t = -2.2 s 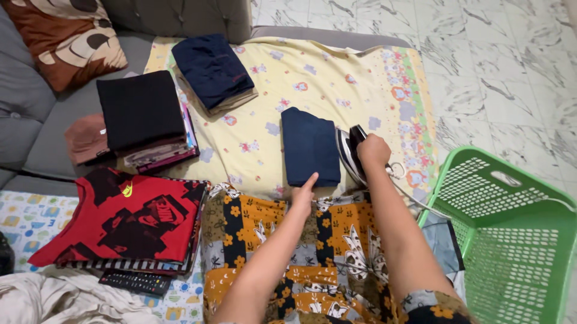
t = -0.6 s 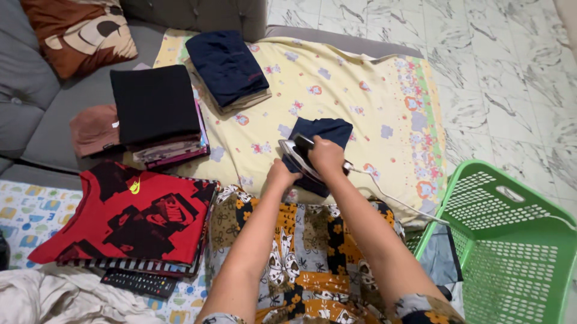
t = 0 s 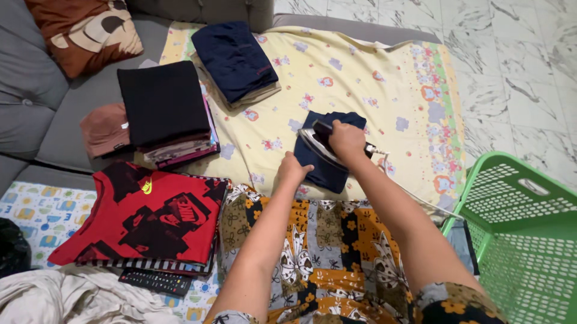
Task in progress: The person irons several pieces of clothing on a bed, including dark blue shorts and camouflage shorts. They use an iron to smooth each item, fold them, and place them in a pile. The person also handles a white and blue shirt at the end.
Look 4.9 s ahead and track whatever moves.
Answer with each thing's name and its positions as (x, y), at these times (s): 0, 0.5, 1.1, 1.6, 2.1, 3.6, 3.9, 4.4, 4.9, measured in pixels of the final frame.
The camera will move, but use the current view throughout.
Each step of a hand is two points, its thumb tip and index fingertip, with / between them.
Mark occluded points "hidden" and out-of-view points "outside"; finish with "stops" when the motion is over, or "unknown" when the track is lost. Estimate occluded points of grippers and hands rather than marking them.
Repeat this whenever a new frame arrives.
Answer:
dark blue shorts: (329, 155) (320, 152) (331, 152) (331, 136) (290, 37) (232, 55) stops
black and silver clothes iron: (329, 145) (338, 109) (400, 144) (400, 139) (400, 139) (400, 139) (394, 142) (419, 152) (426, 125)
left hand: (312, 168)/(291, 157) (309, 170)/(290, 157) (316, 166)/(311, 159) (315, 149)/(317, 148) (262, 121)/(266, 118) (261, 116)/(260, 114) (270, 122)/(272, 122) (332, 180)/(318, 158) (355, 205)/(334, 168)
right hand: (335, 132)/(336, 130) (341, 96)/(342, 96) (404, 129)/(415, 126) (316, 169)/(321, 138) (325, 37)/(321, 26) (304, 105)/(304, 103) (395, 137)/(411, 122) (420, 150)/(438, 142) (424, 123)/(443, 116)

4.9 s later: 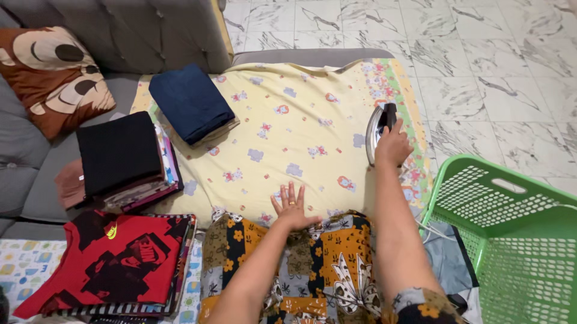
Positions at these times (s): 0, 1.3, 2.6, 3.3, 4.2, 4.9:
black and silver clothes iron: (382, 133) hidden (383, 168) stops
camouflage shorts with yellow waistband and pale lining: (448, 263) (449, 246) (284, 269) (306, 269) (311, 302) (306, 312)
left hand: (323, 220)/(301, 185) (406, 233)/(411, 222) (307, 250)/(317, 220) (291, 217)/(292, 204) (302, 269)/(308, 242) (288, 245)/(288, 229)
right hand: (386, 130)/(402, 121) (424, 255)/(418, 256) (327, 266)/(330, 243) (314, 275)/(336, 237) (326, 245)/(331, 236) (313, 253)/(324, 251)

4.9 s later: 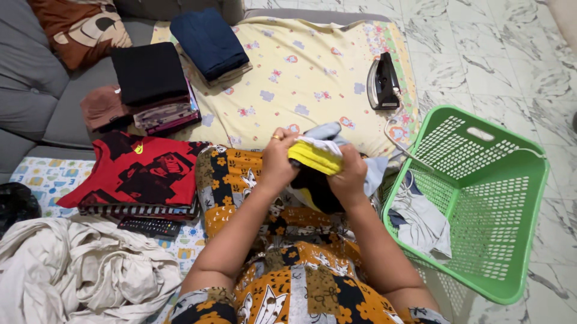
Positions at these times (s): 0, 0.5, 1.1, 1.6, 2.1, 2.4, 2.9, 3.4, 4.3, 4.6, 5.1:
camouflage shorts with yellow waistband and pale lining: (325, 167) (320, 171) (317, 180) (312, 174) (299, 162) (314, 140) (335, 125) (308, 155) (324, 168) (328, 161) (316, 171)
left hand: (304, 150)/(304, 137) (307, 152)/(309, 134) (303, 172)/(320, 167) (301, 156)/(321, 161) (295, 127)/(278, 122) (324, 184)/(328, 188) (288, 128)/(281, 120) (254, 121)/(274, 123) (279, 140)/(285, 130) (306, 171)/(314, 153) (284, 134)/(285, 124)
right hand: (324, 154)/(334, 150) (320, 163)/(327, 145) (327, 162)/(328, 145) (339, 162)/(344, 140) (309, 160)/(309, 152) (335, 125)/(342, 112) (380, 149)/(399, 134) (357, 157)/(377, 144) (305, 191)/(309, 163) (348, 139)/(357, 133) (312, 182)/(318, 146)

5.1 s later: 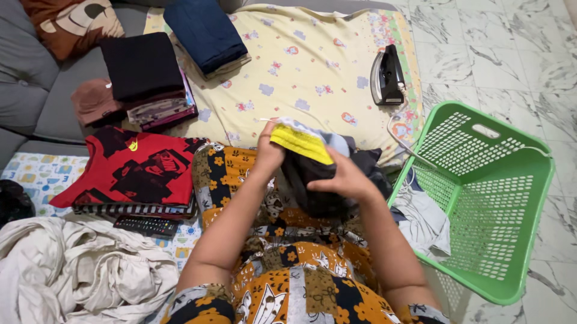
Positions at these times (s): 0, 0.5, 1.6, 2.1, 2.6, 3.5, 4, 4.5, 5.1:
camouflage shorts with yellow waistband and pale lining: (320, 169) (330, 170) (323, 174) (336, 82) (302, 100) (299, 108) (309, 98) (300, 104) (302, 105)
left hand: (288, 130)/(289, 119) (292, 146)/(310, 143) (288, 138)/(316, 149) (217, 43)/(249, 46) (324, 184)/(325, 164) (275, 147)/(273, 135) (286, 123)/(280, 109) (290, 137)/(284, 136) (279, 137)/(275, 122)
right hand: (316, 181)/(323, 143) (346, 152)/(344, 134) (332, 159)/(321, 157) outside (342, 122)/(348, 118) (320, 167)/(323, 156) (342, 148)/(338, 136) (334, 153)/(331, 141) (353, 148)/(359, 136)

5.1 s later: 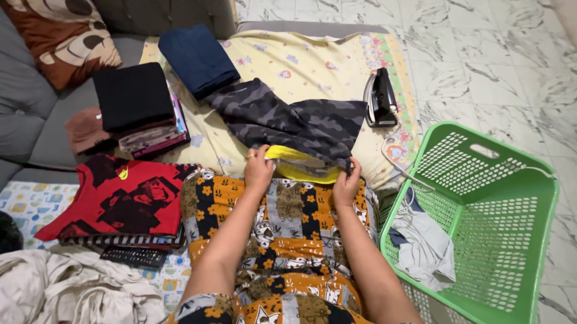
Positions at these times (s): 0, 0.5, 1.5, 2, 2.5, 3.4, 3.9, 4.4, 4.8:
camouflage shorts with yellow waistband and pale lining: (293, 128) (298, 124) (327, 129) (323, 107) (319, 82) (360, 151) (326, 177) (350, 146) (330, 177)
left hand: (270, 159)/(267, 144) (283, 158)/(279, 141) (264, 119)/(274, 98) unknown
right hand: (344, 169)/(350, 158) (331, 170)/(347, 154) (404, 109)/(406, 92) unknown

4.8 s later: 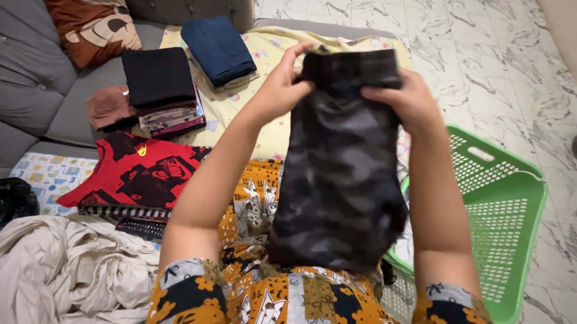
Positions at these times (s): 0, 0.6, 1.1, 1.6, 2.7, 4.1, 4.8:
black and silver clothes iron: (380, 131) (380, 131) (377, 73) (367, 84) (289, 104) (298, 87) (275, 36)
camouflage shorts with yellow waistband and pale lining: (341, 162) (319, 74) (318, 107) stops
left hand: (315, 85)/(317, 44) (288, 110)/(299, 107) (290, 148)/(278, 145) (289, 147)/(282, 148) (287, 145)/(287, 135) (290, 129)/(294, 127) (292, 126)/(292, 127)
right hand: (367, 96)/(367, 77) (347, 117)/(343, 110) (394, 93)/(407, 80) (388, 114)/(391, 105) (321, 129)/(323, 122) (333, 122)/(337, 111) (316, 68)/(316, 64)

